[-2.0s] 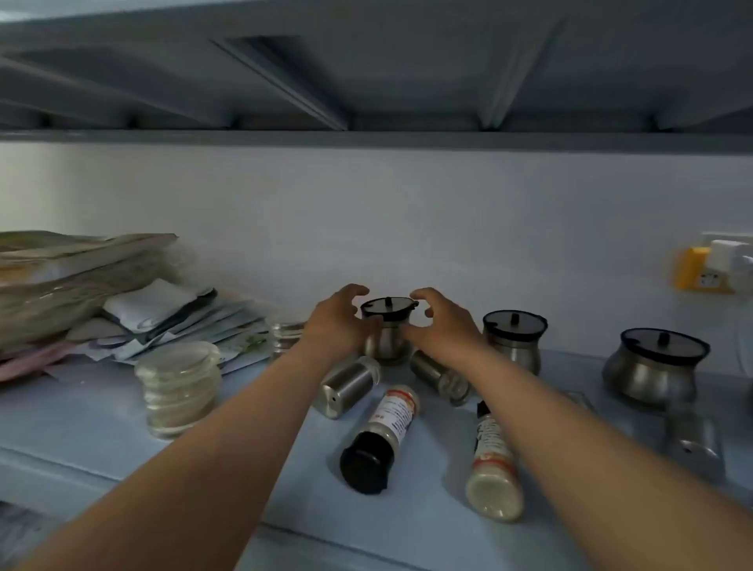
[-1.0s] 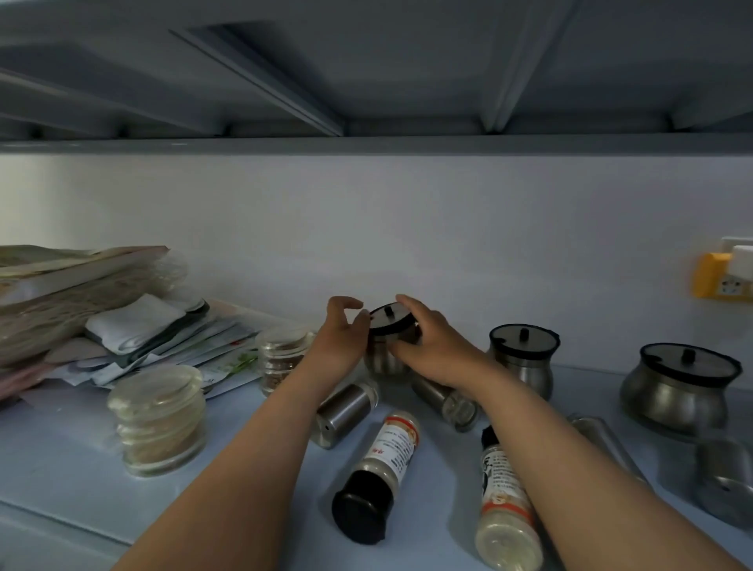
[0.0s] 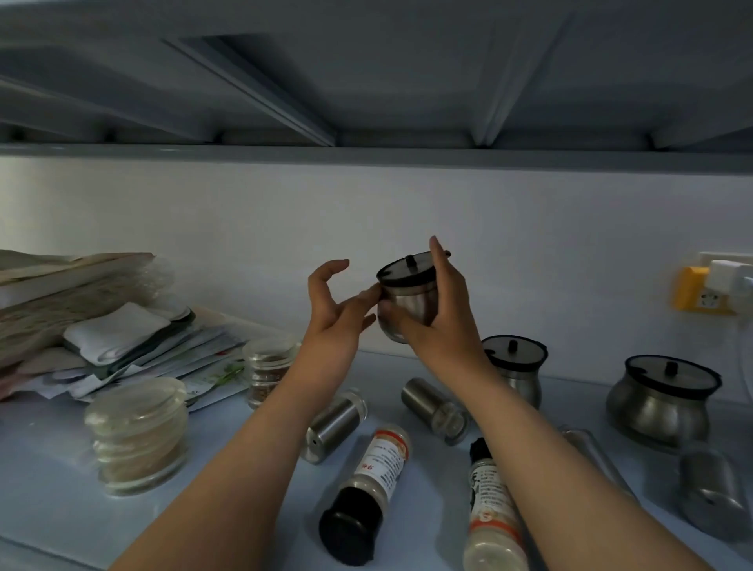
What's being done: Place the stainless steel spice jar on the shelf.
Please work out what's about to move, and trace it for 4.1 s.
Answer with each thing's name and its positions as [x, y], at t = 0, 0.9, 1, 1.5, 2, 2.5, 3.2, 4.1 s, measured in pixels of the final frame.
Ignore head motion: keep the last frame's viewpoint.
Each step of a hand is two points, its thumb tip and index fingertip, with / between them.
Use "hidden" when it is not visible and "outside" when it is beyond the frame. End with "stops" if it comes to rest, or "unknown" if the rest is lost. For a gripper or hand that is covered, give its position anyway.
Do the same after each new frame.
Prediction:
stainless steel spice jar with black lid: [409, 297] [401, 288] [388, 281] [393, 270] [394, 262] [390, 290] [381, 330] [376, 355]
left hand: [369, 292]/[362, 262] [387, 308]/[388, 285] [385, 302]/[381, 279] [389, 292]/[360, 256] [369, 293]/[362, 264] [367, 306]/[358, 282] [354, 347]/[362, 336] [350, 359]/[357, 355]
right hand: [387, 297]/[433, 234] [405, 293]/[435, 258] [405, 283]/[430, 270] [372, 311]/[411, 259] [386, 312]/[423, 262] [385, 322]/[413, 282] [399, 335]/[396, 351] [399, 333]/[401, 357]

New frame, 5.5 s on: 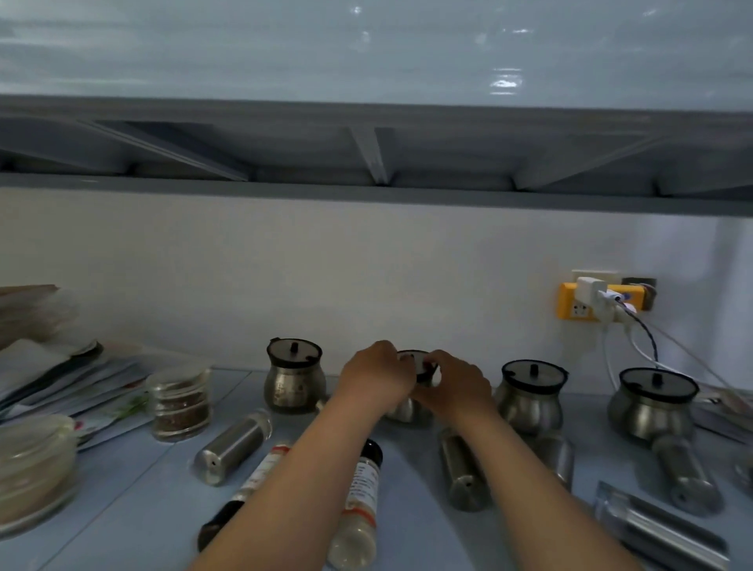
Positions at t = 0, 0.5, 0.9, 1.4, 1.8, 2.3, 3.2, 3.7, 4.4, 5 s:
stainless steel spice jar with black lid: [412, 387] [411, 385] [424, 355] [436, 332] [395, 323] [417, 309] [405, 367] [404, 380] stops
left hand: [404, 348]/[401, 356] [399, 355]/[401, 363] [393, 328]/[401, 327] [443, 350]/[432, 321] [431, 334]/[391, 313] [408, 343]/[378, 311] [387, 389]/[402, 391] [392, 390]/[395, 404] [390, 387]/[387, 399] [387, 367]/[390, 383]
right hand: [402, 379]/[422, 361] [397, 378]/[418, 365] [408, 339]/[432, 307] [457, 302]/[457, 280] [423, 359]/[408, 308] [420, 341]/[443, 308] [404, 382]/[423, 354] [407, 403]/[424, 375] [445, 363]/[423, 384] [446, 353]/[435, 377]

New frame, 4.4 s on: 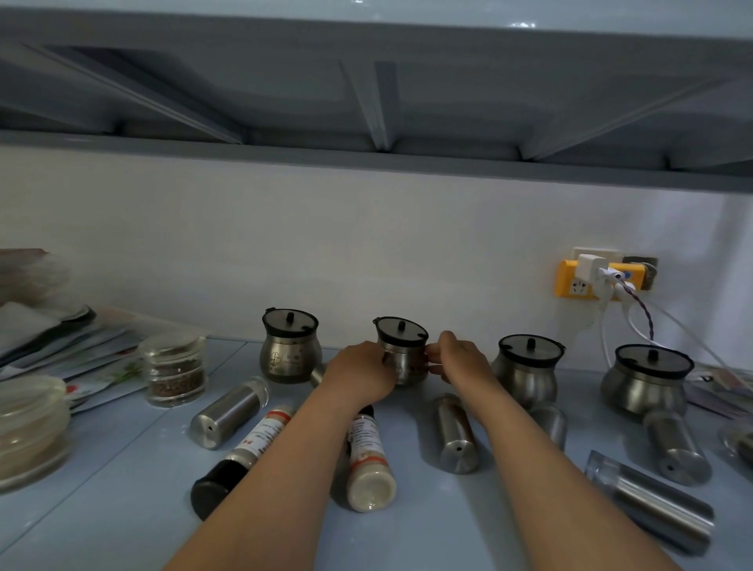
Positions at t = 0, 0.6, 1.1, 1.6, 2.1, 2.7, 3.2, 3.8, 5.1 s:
stainless steel spice jar with black lid: [527, 370] [527, 370] [527, 370] [539, 366] [541, 355] [571, 328] [571, 326] [528, 308] [527, 362]
left hand: [386, 358]/[383, 370] [383, 338]/[386, 353] [532, 330]/[521, 310] [539, 342]/[533, 338] [530, 315]/[531, 306] [571, 343]/[542, 291] [609, 365]/[570, 323] [577, 346]/[502, 295] [542, 393]/[520, 367]
right hand: [442, 335]/[419, 356] [444, 325]/[431, 349] [547, 321]/[530, 305] [538, 374]/[537, 343] [521, 357]/[543, 305] [575, 304]/[612, 269] [602, 300]/[606, 264] [531, 328]/[538, 297] [536, 386]/[526, 361]

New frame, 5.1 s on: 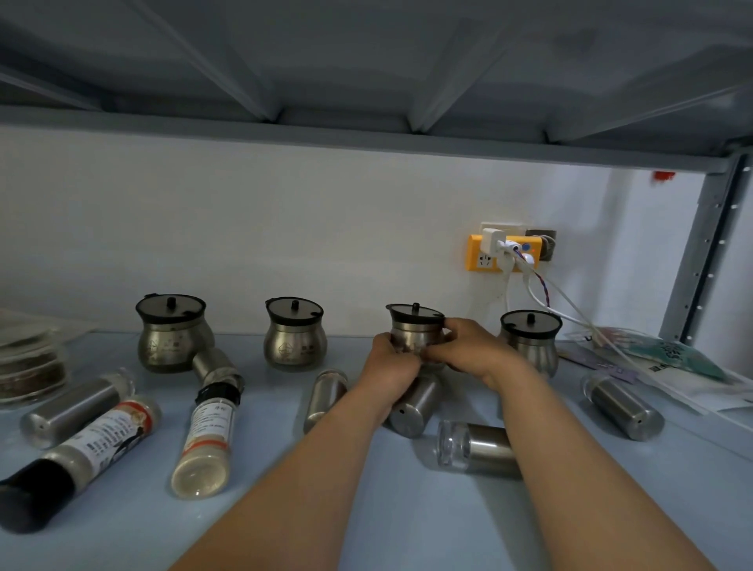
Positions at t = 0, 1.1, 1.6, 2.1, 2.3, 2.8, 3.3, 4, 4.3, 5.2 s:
stainless steel spice jar with black lid: [531, 343] [531, 343] [531, 343] [531, 343] [531, 343] [531, 343] [535, 339] [547, 299] [517, 286] [511, 293]
left hand: [422, 361]/[407, 338] [407, 345]/[421, 342] [410, 344]/[425, 345] [411, 322]/[421, 319] [437, 306]/[449, 287] [505, 300]/[507, 316] [505, 311]/[500, 299] [541, 306]/[539, 304] [537, 295]/[493, 286] [489, 307]/[473, 295]
right hand: [419, 355]/[415, 332] [438, 335]/[421, 342] [439, 336]/[421, 343] [455, 314]/[444, 317] [463, 285]/[448, 289] [517, 319]/[550, 294] [504, 326]/[544, 295] [557, 280]/[578, 250] [531, 282]/[544, 263] [491, 315]/[508, 292]

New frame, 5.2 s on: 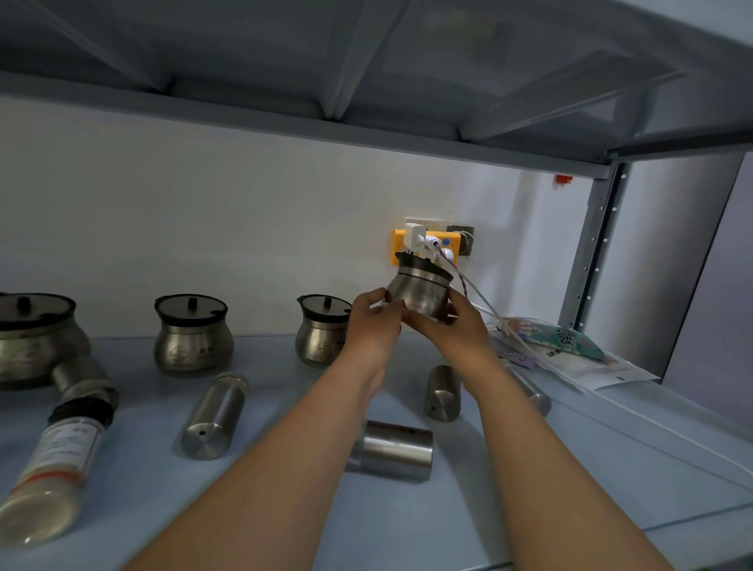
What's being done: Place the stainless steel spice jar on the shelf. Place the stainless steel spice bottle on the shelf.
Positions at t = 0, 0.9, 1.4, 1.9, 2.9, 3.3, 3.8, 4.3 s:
stainless steel spice jar with black lid: [419, 287] [422, 322] [423, 327] stops
left hand: [399, 301]/[386, 289] [412, 333]/[413, 334] [415, 347]/[422, 352] [419, 344]/[423, 349] [308, 304]/[328, 302] [89, 301]/[130, 297] outside outside
right hand: [399, 309]/[418, 286] [415, 336]/[436, 321] [423, 342]/[431, 330] [460, 327]/[443, 335] [429, 299]/[407, 293] [237, 301]/[194, 296] outside outside

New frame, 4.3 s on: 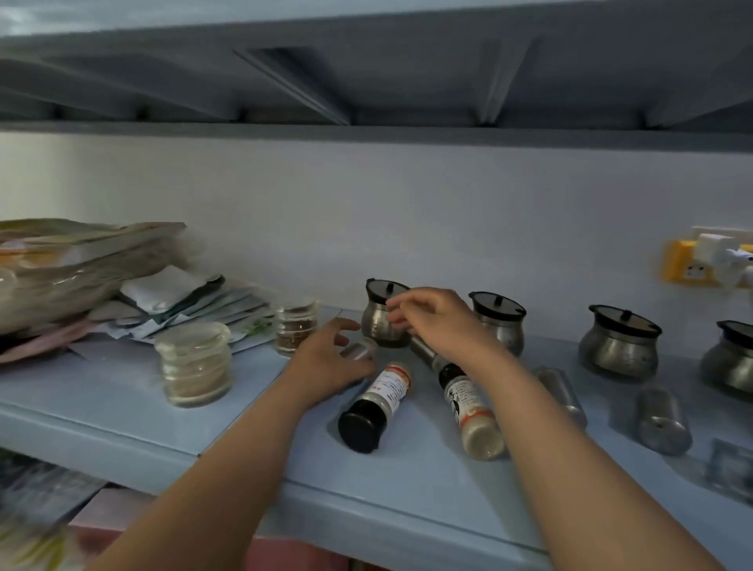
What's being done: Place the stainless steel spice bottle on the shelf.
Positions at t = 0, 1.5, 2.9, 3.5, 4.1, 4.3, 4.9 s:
slim stainless steel spice bottle: [356, 354] [372, 290] [363, 302] [356, 320] [346, 324] stops
left hand: [377, 358]/[361, 322] [367, 297]/[359, 287] [376, 321]/[354, 297] [359, 342]/[348, 319] [352, 337]/[343, 326] [352, 340]/[341, 323] [350, 339]/[334, 322]
right hand: [400, 303]/[380, 303] [372, 315]/[386, 301] [376, 335]/[367, 313] [376, 336]/[370, 314] [386, 321]/[386, 329] [391, 317]/[388, 320] [398, 313]/[396, 317]

